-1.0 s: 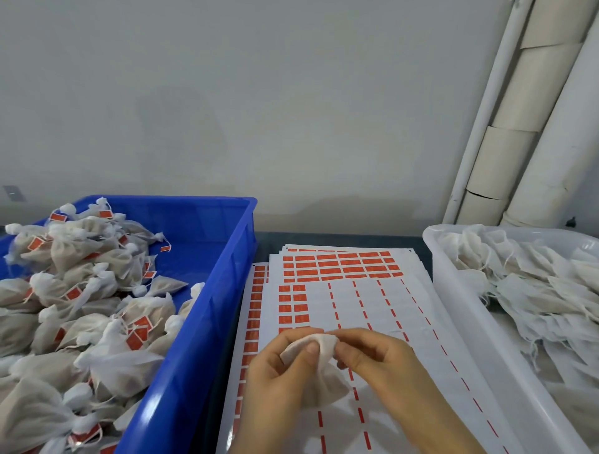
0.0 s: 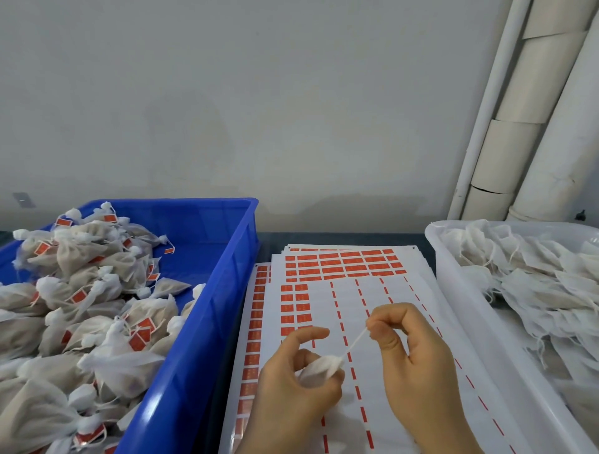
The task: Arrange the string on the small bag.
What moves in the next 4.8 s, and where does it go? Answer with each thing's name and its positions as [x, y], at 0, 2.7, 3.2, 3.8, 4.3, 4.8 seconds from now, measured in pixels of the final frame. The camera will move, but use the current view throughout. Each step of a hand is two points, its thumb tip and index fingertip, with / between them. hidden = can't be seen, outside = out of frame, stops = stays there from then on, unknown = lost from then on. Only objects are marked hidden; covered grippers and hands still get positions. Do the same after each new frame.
small white drawstring bag: [318, 373] [353, 376] [331, 378] [325, 377] [326, 390] [314, 396]
left hand: [348, 372]/[325, 331] [369, 373]/[386, 375] [316, 354]/[342, 352] [312, 339]/[340, 362] [304, 381]/[310, 402] [327, 387]/[333, 376]
right hand: [372, 324]/[368, 324] [383, 306]/[366, 319] [329, 348]/[323, 358] [318, 351]/[314, 320] [316, 375]/[305, 359] [323, 381]/[317, 375]

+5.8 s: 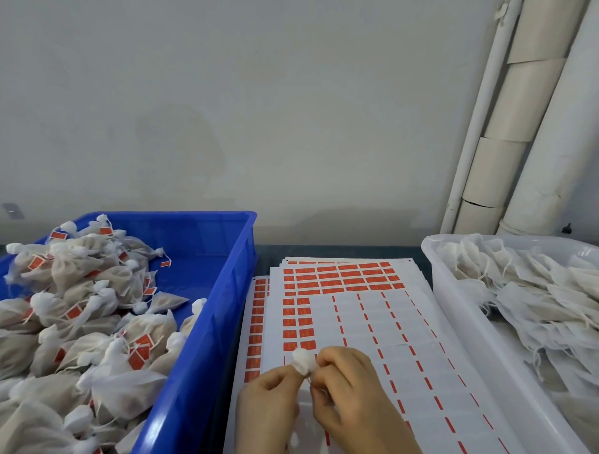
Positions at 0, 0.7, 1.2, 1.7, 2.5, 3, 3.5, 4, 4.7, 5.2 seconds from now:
small white drawstring bag: [305, 388] [304, 400] [316, 400] [315, 388] [330, 406] [326, 418] [325, 418] [340, 416] [327, 400] [330, 402]
left hand: [299, 368]/[306, 377] [309, 366]/[306, 359] [303, 360]/[306, 389] [316, 357]/[320, 349] [320, 370]/[328, 374] [321, 367]/[321, 358] [322, 360]/[328, 364] [344, 387]/[339, 377] [322, 367]/[320, 360] [326, 375]/[324, 365]
right hand: [295, 426]/[304, 402] [297, 374]/[304, 380] [325, 364]/[309, 365] [325, 364]/[308, 373] [332, 358]/[327, 343] [326, 360]/[314, 363] [321, 367]/[320, 375] [355, 356]/[350, 368] [345, 357]/[342, 368] [341, 351]/[337, 354]

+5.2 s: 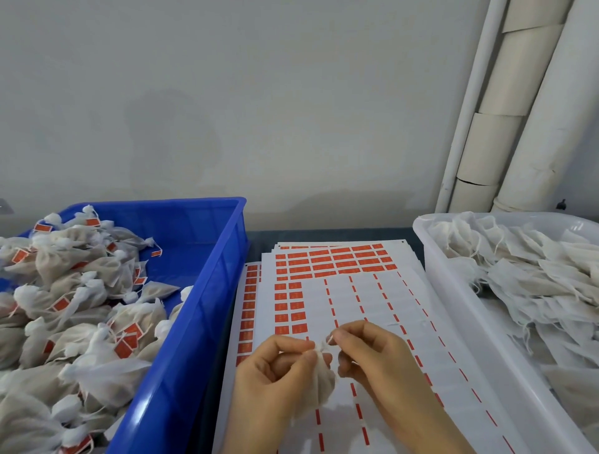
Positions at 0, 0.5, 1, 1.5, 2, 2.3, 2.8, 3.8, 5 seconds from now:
small white drawstring bag: [318, 382] [319, 366] [315, 384] [324, 381] [314, 379] [316, 383] [315, 386] [333, 408] [341, 440]
left hand: [315, 356]/[312, 347] [330, 363]/[320, 357] [304, 342]/[312, 347] [323, 363]/[316, 332] [319, 350]/[314, 336] [317, 351]/[317, 345] [342, 376]/[324, 339] [341, 368]/[342, 360] [354, 380]/[361, 378]
right hand: [330, 332]/[325, 335] [325, 331]/[324, 336] [320, 338]/[319, 342] [342, 324]/[340, 338] [324, 332]/[328, 340] [335, 328]/[330, 338] [347, 322]/[336, 329] [357, 318]/[347, 326] [337, 326]/[335, 342]

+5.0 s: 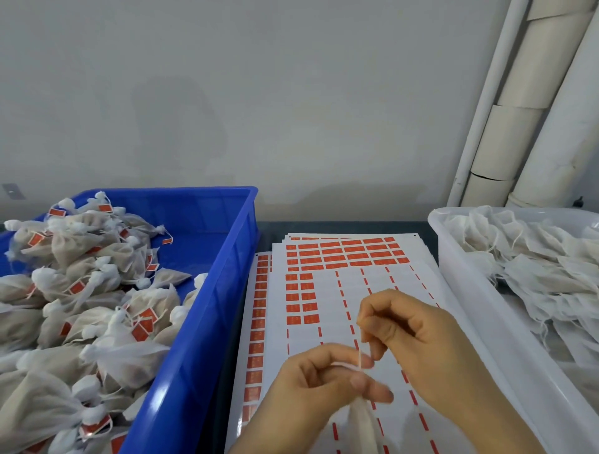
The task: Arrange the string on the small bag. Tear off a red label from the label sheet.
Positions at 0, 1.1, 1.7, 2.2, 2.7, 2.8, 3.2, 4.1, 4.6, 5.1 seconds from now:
small white drawstring bag: [361, 426] [281, 409] [286, 407] [272, 402] [271, 407] [271, 407] [275, 407] [277, 406] [275, 408] [272, 388]
white sheet of red labels: [387, 356] [387, 356] [390, 353] [383, 345] [381, 345] [382, 345] [380, 345] [381, 347] [384, 343] [385, 354]
small red label: [303, 319] [303, 319] [303, 319] [316, 316] [318, 317] [319, 318] [318, 318] [319, 321] [336, 321] [369, 294]
left hand: [373, 368]/[380, 366] [270, 329]/[275, 338] [303, 323]/[289, 315] [303, 319]/[294, 309] [309, 322]/[302, 312] [309, 323]/[304, 313] [314, 319]/[302, 310] [308, 312]/[294, 308] [297, 313]/[282, 308] [259, 292]/[273, 288]
right hand: [357, 315]/[356, 330] [295, 334]/[321, 283] [321, 312]/[328, 285] [300, 330]/[310, 317] [310, 321]/[313, 325] [311, 321]/[314, 324] [310, 318]/[313, 312] [317, 320]/[317, 321] [348, 318]/[345, 323] [377, 291]/[373, 293]

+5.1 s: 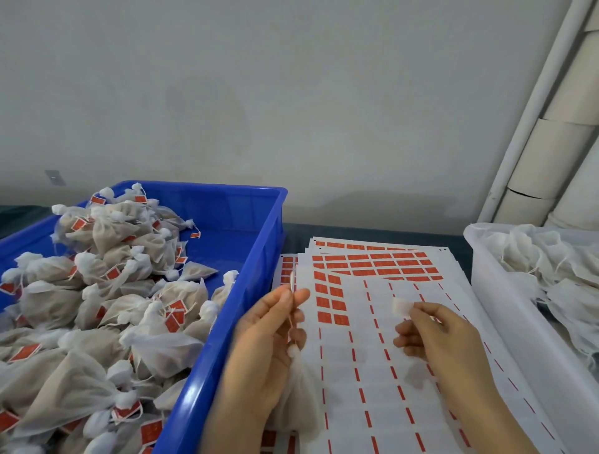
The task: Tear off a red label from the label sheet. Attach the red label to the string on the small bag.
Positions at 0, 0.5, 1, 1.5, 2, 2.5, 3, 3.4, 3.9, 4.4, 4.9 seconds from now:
small white drawstring bag: [299, 395] [343, 363] [379, 379] [385, 384] [386, 385] [381, 379] [382, 380] [382, 381] [378, 385] [381, 388] [386, 384]
small red label: [402, 307] [425, 290] [402, 304] [395, 307] [392, 309] [386, 305] [386, 313] [390, 319] stops
left hand: [292, 295]/[303, 293] [343, 274]/[342, 261] [376, 295]/[383, 289] [386, 305]/[398, 293] [380, 308]/[394, 298] [383, 309]/[380, 284] [395, 321]/[381, 276] [407, 336]/[382, 274] [395, 338]/[398, 330] [394, 327]/[404, 318] [385, 307]/[394, 303]
right hand: [409, 304]/[404, 306] [435, 283]/[428, 289] [421, 301]/[406, 288] [398, 308]/[394, 292] [392, 311]/[388, 294] [401, 306]/[394, 291] [403, 313]/[392, 304] [404, 323]/[391, 318] [395, 329]/[386, 317] [399, 319]/[389, 295] [398, 312]/[387, 314]

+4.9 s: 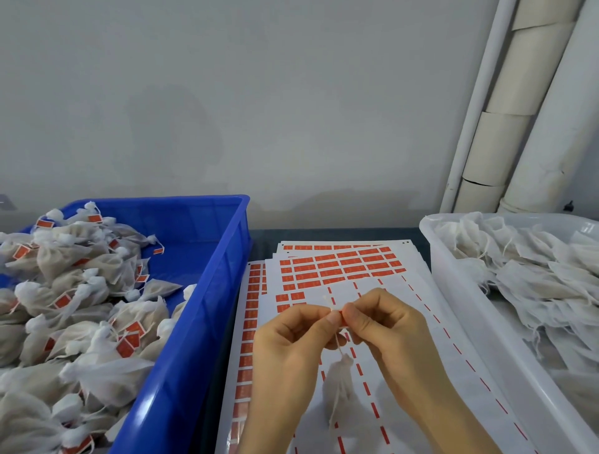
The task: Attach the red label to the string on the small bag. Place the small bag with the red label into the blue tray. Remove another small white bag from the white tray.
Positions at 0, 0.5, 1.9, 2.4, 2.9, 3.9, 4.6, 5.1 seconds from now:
small white drawstring bag: [340, 384] [330, 382] hidden [126, 325] stops
small red label: [342, 318] [332, 304] hidden [117, 337] stops
small white drawstring bag: hidden hidden hidden hidden [488, 239] [515, 218] [347, 313] [329, 374]
right hand: [348, 311]/[340, 314] [340, 307]/[331, 297] [346, 309]/[337, 309] outside [488, 238]/[500, 231] [555, 184]/[544, 204] [374, 269]/[366, 280] [355, 315]/[338, 296]

